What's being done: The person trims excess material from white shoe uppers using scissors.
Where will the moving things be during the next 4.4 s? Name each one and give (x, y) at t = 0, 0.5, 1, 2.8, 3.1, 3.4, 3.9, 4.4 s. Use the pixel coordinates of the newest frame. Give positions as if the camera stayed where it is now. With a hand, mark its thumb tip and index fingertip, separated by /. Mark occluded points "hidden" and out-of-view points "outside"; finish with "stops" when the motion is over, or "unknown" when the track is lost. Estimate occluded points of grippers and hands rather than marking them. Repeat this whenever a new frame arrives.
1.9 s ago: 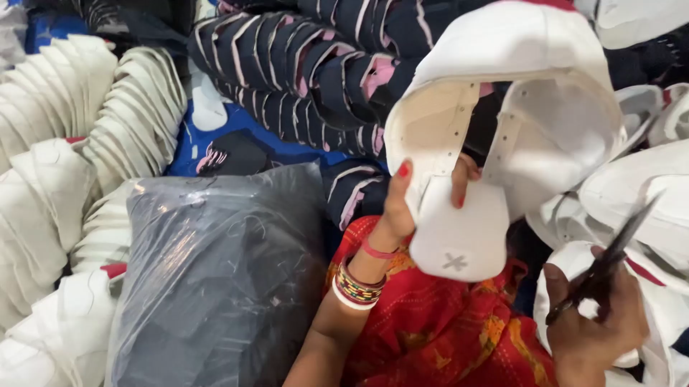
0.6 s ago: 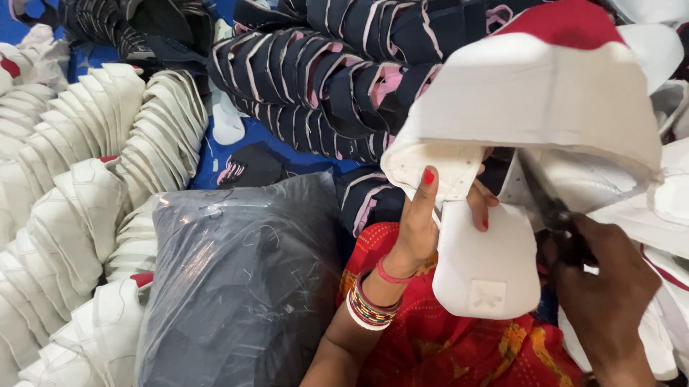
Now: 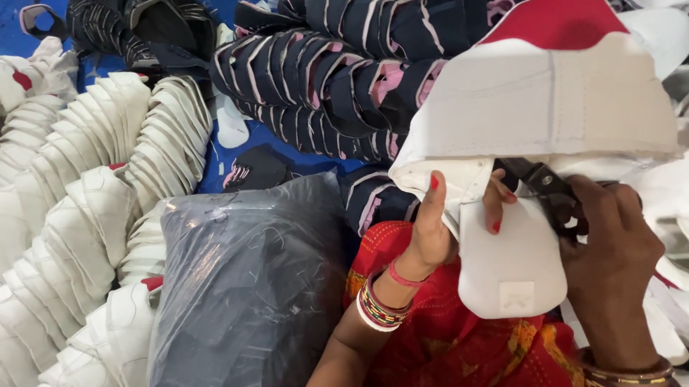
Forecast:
black scissors: (541, 185) (590, 213) (628, 254) hidden (622, 299) (594, 268) (580, 185) (625, 209)
white shoe upper with red heel: (527, 145) (503, 145) (451, 123) (423, 129) (437, 130) (434, 135) (441, 142) (418, 137)
left hand: (428, 170)/(497, 214) (424, 162)/(478, 192) (389, 137)/(423, 119) (365, 151)/(406, 141) (404, 187)/(420, 139) (403, 189)/(411, 124) (405, 193)/(422, 126) (399, 180)/(411, 143)
right hand: (555, 225)/(576, 181) (568, 230)/(594, 215) (585, 268)/(616, 263) unknown

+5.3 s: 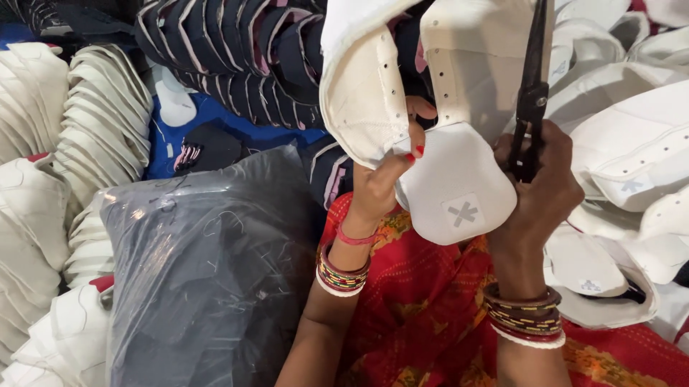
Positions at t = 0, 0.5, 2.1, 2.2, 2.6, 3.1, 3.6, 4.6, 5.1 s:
black scissors: (532, 97) (521, 205) outside outside outside (669, 251) outside (603, 304) (613, 319)
white shoe upper with red heel: (436, 108) (327, 91) hidden hidden hidden hidden hidden hidden hidden
white shoe upper with red heel: (635, 145) (635, 145) outside outside (631, 209) (577, 156) (609, 175) (582, 190) (570, 183)
left hand: (413, 158)/(411, 163) (325, 142)/(324, 103) (580, 205)/(556, 129) (568, 217)/(566, 149) (508, 256)/(526, 201) (518, 192)/(518, 181) (507, 211)/(530, 181) (479, 194)/(512, 169) (468, 185)/(499, 158)
right hand: (506, 149)/(529, 127) (482, 198)/(516, 185) outside (638, 344)/outside (604, 238)/(646, 238) (632, 261)/(677, 255) (610, 284)/(688, 278) (565, 332)/(602, 318) (572, 341)/(604, 330)

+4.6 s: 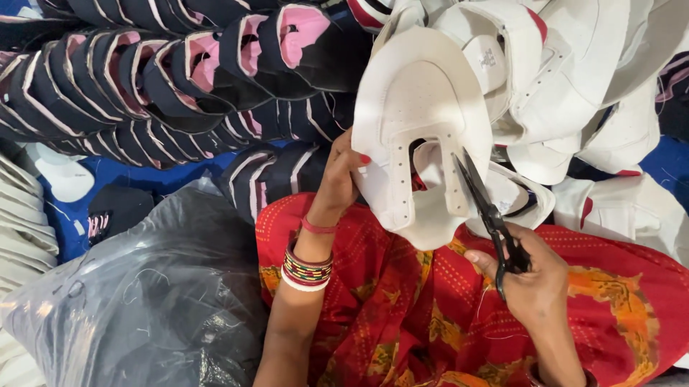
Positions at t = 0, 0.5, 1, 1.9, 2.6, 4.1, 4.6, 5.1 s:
black scissors: (491, 218) (502, 228) (489, 224) (552, 122) (477, 174) (547, 189) (646, 215) (685, 181)
white shoe upper with red heel: (422, 129) (410, 126) (414, 127) (450, 119) (460, 118) (453, 123) (442, 101) (541, 154)
left hand: (361, 160)/(383, 127) (348, 156)/(368, 121) (349, 155)/(371, 122) (373, 151)/(420, 158) (412, 184)/(401, 119) (412, 173)/(423, 144) (369, 132)/(396, 116) (403, 170)/(433, 138)
right hand: (470, 255)/(495, 230) (478, 260)/(501, 239) (478, 258)/(499, 233) (482, 152)/(499, 137) (483, 217)/(494, 184) (501, 215)/(504, 200) (625, 202)/(658, 190) (587, 209)/(621, 191)

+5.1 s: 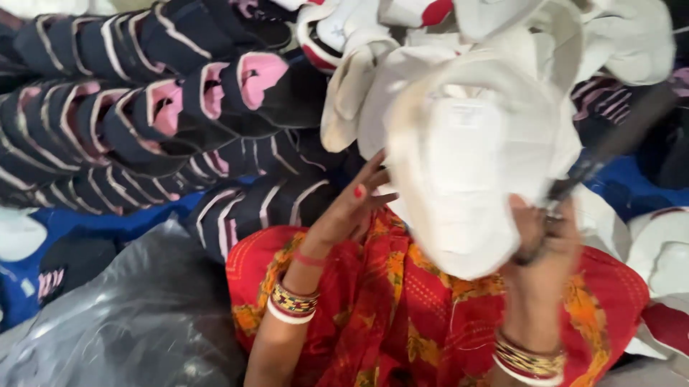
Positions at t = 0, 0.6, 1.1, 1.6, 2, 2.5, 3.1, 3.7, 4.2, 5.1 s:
black scissors: (581, 172) (502, 149) (458, 235) (481, 204) (507, 207) (492, 250) (465, 231) (457, 233) (462, 224) (483, 231)
white shoe upper with red heel: (390, 86) (390, 86) (329, 159) (355, 160) (372, 155) (386, 183) (362, 160) (369, 159) (377, 161) (384, 165)
left hand: (359, 186)/(383, 155) (384, 190)/(397, 177) (301, 174)/(353, 148) (402, 209)/(408, 180) (404, 225)/(412, 203) (372, 193)/(387, 213) (377, 194)/(382, 197) (385, 202)/(388, 194) (387, 206)/(391, 198) (309, 152)/(385, 203)
right hand: (516, 203)/(539, 186) (470, 141)/(498, 129) (420, 206)/(443, 204) (445, 232)/(465, 206) (447, 231)/(481, 208) (455, 250)/(474, 240) (471, 252)/(487, 226) (480, 261)/(478, 229) (481, 250)/(481, 223) (473, 236)/(471, 210)

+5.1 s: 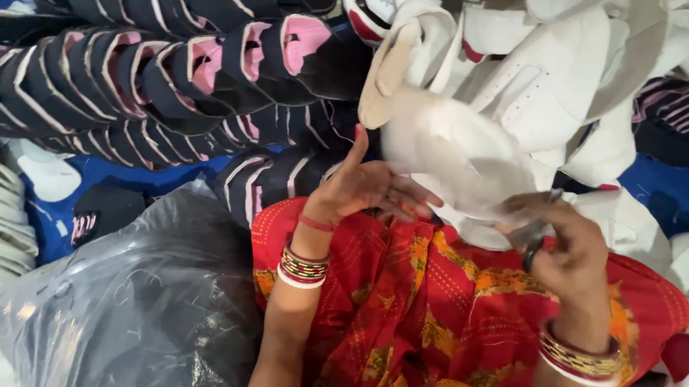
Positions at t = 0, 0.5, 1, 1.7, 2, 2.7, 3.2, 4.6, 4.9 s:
black scissors: (533, 236) (531, 253) (525, 243) (479, 206) (483, 209) (484, 205) (492, 215) (528, 251) (502, 247)
white shoe upper with red heel: (452, 151) (468, 187) (458, 155) (475, 155) (482, 156) (490, 162) (505, 176) (452, 132) (454, 141)
left hand: (357, 129)/(428, 192) (403, 164)/(451, 158) (413, 200)/(443, 132) (412, 156)/(446, 138) (424, 170)/(441, 161) (433, 176)/(446, 185) (450, 199)/(455, 205) (424, 172)/(428, 150) (417, 169)/(423, 140)
right hand: (520, 240)/(523, 213) (547, 247)/(535, 227) (505, 251)/(532, 241) (497, 244)/(508, 216) (498, 243)/(513, 219) (502, 246)/(513, 227) (502, 251)/(516, 225) (501, 260)/(524, 258) (486, 253)/(514, 244)

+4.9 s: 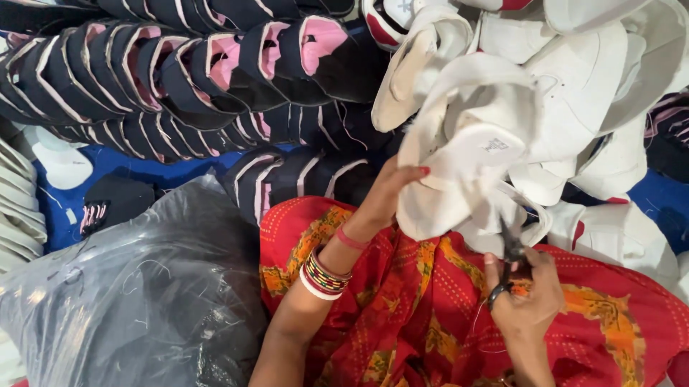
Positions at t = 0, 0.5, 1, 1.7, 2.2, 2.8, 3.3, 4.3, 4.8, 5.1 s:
black scissors: (508, 253) (566, 211) (551, 202) (533, 192) (641, 162) (492, 197) (610, 167) (614, 199) (530, 204) (507, 252)
white shoe upper with red heel: (465, 145) (489, 171) hidden hidden hidden hidden hidden hidden hidden hidden
white shoe upper with red heel: (411, 67) (411, 67) (411, 67) (431, 63) (478, 86) (439, 167) (501, 144) (524, 148) (459, 151) (446, 141)
left hand: (427, 171)/(433, 142) (434, 190)/(454, 170) (431, 174)/(451, 165) (410, 127)/(383, 88) (365, 116)/(377, 104) (428, 147)/(434, 116) (461, 224)/(463, 203) (429, 165)/(427, 139) (455, 185)/(455, 176) (440, 168)/(443, 160)
right hand: (492, 258)/(520, 250) (509, 231)/(526, 219) unknown

